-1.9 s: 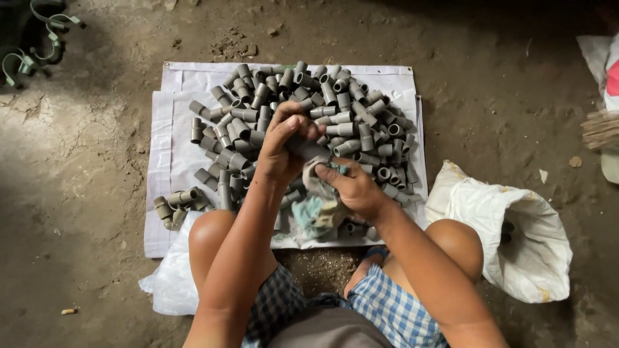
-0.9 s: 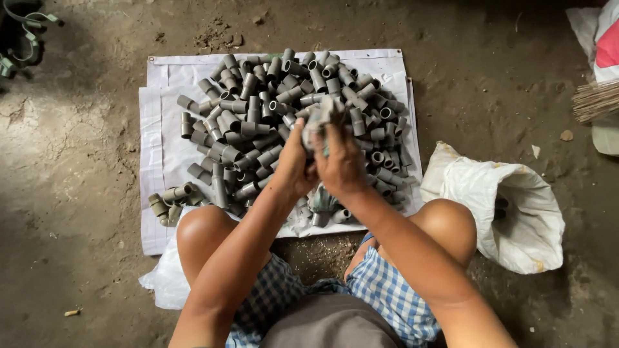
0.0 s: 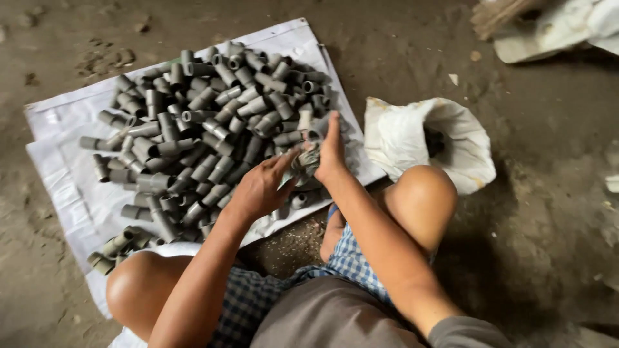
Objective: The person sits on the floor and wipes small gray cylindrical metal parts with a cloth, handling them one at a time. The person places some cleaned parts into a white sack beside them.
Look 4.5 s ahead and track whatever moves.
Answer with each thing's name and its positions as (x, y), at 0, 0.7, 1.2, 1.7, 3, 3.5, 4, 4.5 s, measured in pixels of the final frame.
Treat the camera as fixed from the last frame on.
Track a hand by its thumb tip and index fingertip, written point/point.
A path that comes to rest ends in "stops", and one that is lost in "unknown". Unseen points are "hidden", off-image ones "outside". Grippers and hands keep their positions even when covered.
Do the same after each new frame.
green and gray cloth: (307, 162) (347, 162) (358, 78) (303, 115) (224, 116) (237, 91) (241, 141) (256, 125)
gray cylindrical fitting: hidden hidden hidden hidden hidden (253, 137) (239, 134) (204, 120)
left hand: (295, 181)/(300, 148) (277, 193)/(275, 183) (245, 207)/(243, 206) (228, 183)/(213, 180) (237, 137)/(252, 150) (244, 147)/(259, 157) (224, 121)/(237, 150) (180, 118)/(195, 138)
right hand: (333, 114)/(310, 126) (418, 123)/(420, 124) (444, 5)/(423, 3) (310, 61)/(310, 76) (230, 106)/(221, 95) (229, 77)/(218, 87) (232, 96)/(238, 116) (254, 70)/(243, 47)

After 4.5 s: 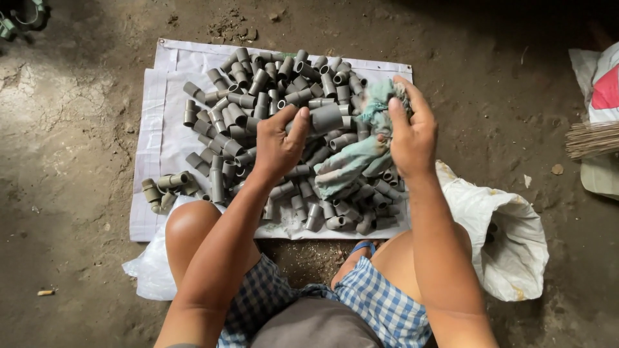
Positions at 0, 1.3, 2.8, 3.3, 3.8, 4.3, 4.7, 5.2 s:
green and gray cloth: (366, 145) (332, 174) (339, 179) (326, 138) (328, 142) (338, 150) (332, 150) (355, 158)
gray cylindrical fitting: (320, 120) (315, 128) (233, 98) (298, 123) (289, 123) (304, 132) (297, 125) (333, 166)
left hand: (303, 110)/(304, 131) (299, 112)/(303, 133) (245, 74)/(250, 90) (326, 127)/(322, 131) (318, 129)/(315, 128) (329, 144)/(322, 139) (313, 136)/(311, 133) (355, 188)/(357, 179)
right hand: (391, 101)/(391, 79) (338, 144)/(336, 128) (342, 145)/(327, 129) (343, 137)/(342, 125) (348, 140)/(350, 120) (376, 126)/(368, 139) (378, 125)/(371, 119) (374, 123)/(379, 95)

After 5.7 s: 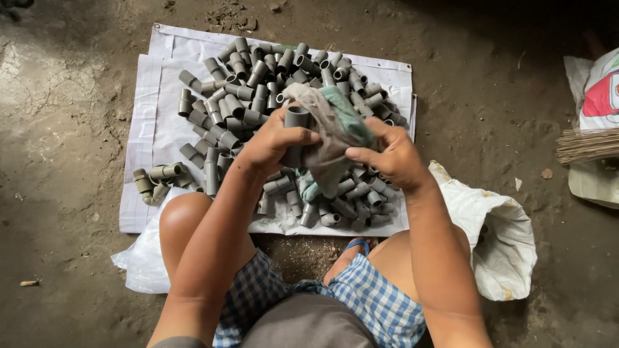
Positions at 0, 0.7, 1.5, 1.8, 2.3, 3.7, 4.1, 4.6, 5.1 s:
green and gray cloth: (331, 130) (347, 139) (371, 133) (370, 139) (334, 164) (355, 134) (359, 124) (357, 113) (349, 131)
gray cylindrical fitting: (295, 133) (303, 126) (307, 126) (316, 134) (325, 141) (325, 129) (332, 136) (331, 116) (334, 113)
left hand: (331, 135)/(325, 123) (329, 132)/(325, 125) (332, 134)/(330, 130) (326, 153)/(324, 123) (344, 163)/(344, 110) (316, 93)/(335, 122) (343, 131)/(336, 123) (324, 108)/(341, 114) (337, 129)/(331, 101)
right hand: (342, 159)/(344, 138) (379, 113)/(365, 114) (437, 121)/(414, 94) (374, 143)/(360, 135) (347, 145)/(336, 143) (350, 128)/(350, 139) (364, 122)/(356, 134) (346, 144)/(352, 131) (338, 133)/(337, 137)

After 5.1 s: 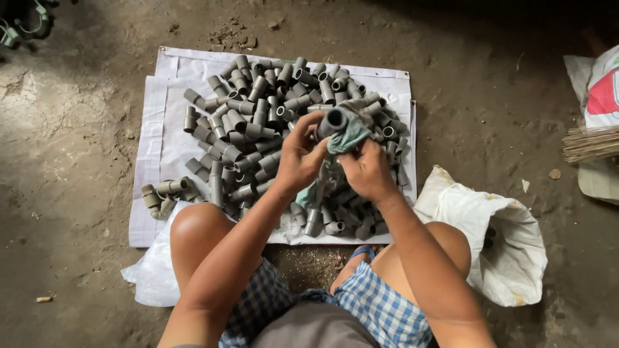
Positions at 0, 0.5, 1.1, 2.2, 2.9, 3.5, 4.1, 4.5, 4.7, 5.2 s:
green and gray cloth: (346, 140) (355, 139) (349, 142) (364, 159) (362, 171) (368, 142) (430, 174) (426, 184) (414, 184) (409, 184)
gray cylindrical fitting: (331, 124) (330, 131) (322, 130) (303, 127) (504, 221) hidden hidden hidden hidden hidden
white woven sack: (486, 238) (486, 238) (486, 238) (486, 238) (486, 238) (486, 238) (486, 238) (500, 230) (479, 227) (490, 229)
left hand: (334, 139)/(328, 113) (348, 147)/(333, 107) (343, 141)/(323, 122) (306, 121)/(310, 122) (507, 234)/(500, 212) (446, 170)/(440, 107) (478, 181)/(446, 161) (477, 183)/(473, 175) (463, 188)/(455, 178) (471, 190)/(452, 178)
right hand: (336, 143)/(335, 147) (358, 131)/(352, 133) (346, 147)/(328, 156) (388, 128)/(395, 141) (347, 174)/(349, 172) (377, 158)/(370, 157) (546, 294)/(559, 320) (543, 278)/(543, 278) (513, 270)/(509, 273) (531, 272)/(530, 275)

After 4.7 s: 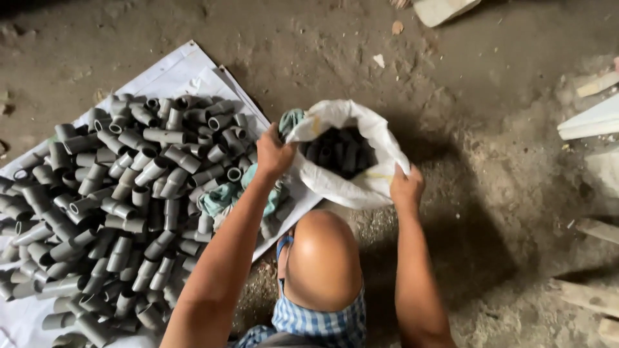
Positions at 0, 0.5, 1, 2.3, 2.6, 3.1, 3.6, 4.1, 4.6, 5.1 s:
green and gray cloth: (253, 172) (247, 178) (227, 183) (123, 276) (128, 274) (149, 322) (211, 186) (199, 188) (193, 189) (110, 246)
left hand: (295, 140)/(287, 133) (299, 140)/(282, 137) (204, 154)/(218, 154) (73, 328)/(40, 275) (47, 321)/(8, 283) (150, 302)/(153, 279) (80, 264)/(87, 259) (167, 286)/(159, 285) (192, 253)/(175, 243) (115, 270)/(106, 233)
right hand: (400, 164)/(401, 165) (405, 162)/(411, 161) (417, 150)/(403, 165) (165, 229)/(145, 233) (209, 214)/(216, 227) (171, 298)/(164, 292) (246, 117)/(233, 115) (203, 109)/(218, 111) (214, 148)/(208, 153) (102, 254)/(82, 250)

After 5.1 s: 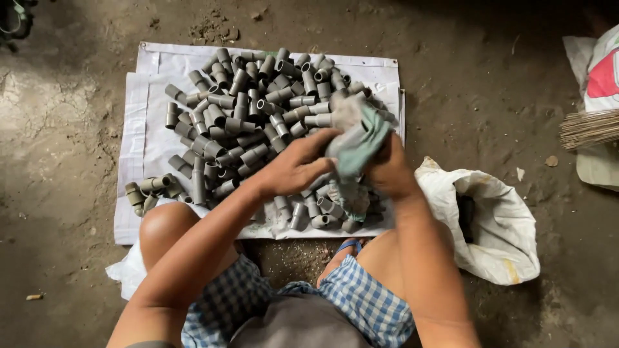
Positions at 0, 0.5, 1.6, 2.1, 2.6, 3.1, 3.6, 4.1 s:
green and gray cloth: (358, 143) (329, 153) (313, 158) (316, 158) (299, 167) (292, 179) (291, 184) (283, 183)
gray cylindrical fitting: hidden hidden (296, 135) (294, 125) (294, 137) (283, 137) (259, 133) (266, 144)
left hand: (337, 160)/(348, 134) (320, 153)/(336, 164) (272, 132)/(293, 138) (288, 134)/(291, 125) (286, 134)/(295, 132) (273, 126)/(286, 107) (279, 120)/(283, 129) (261, 103)/(270, 128)
right hand: (345, 144)/(344, 133) (323, 127)/(324, 124) (302, 133)/(307, 142) (319, 132)/(319, 127) (300, 152)/(289, 168) (279, 159)/(274, 151) (288, 173)/(283, 189) (284, 173)/(284, 190)

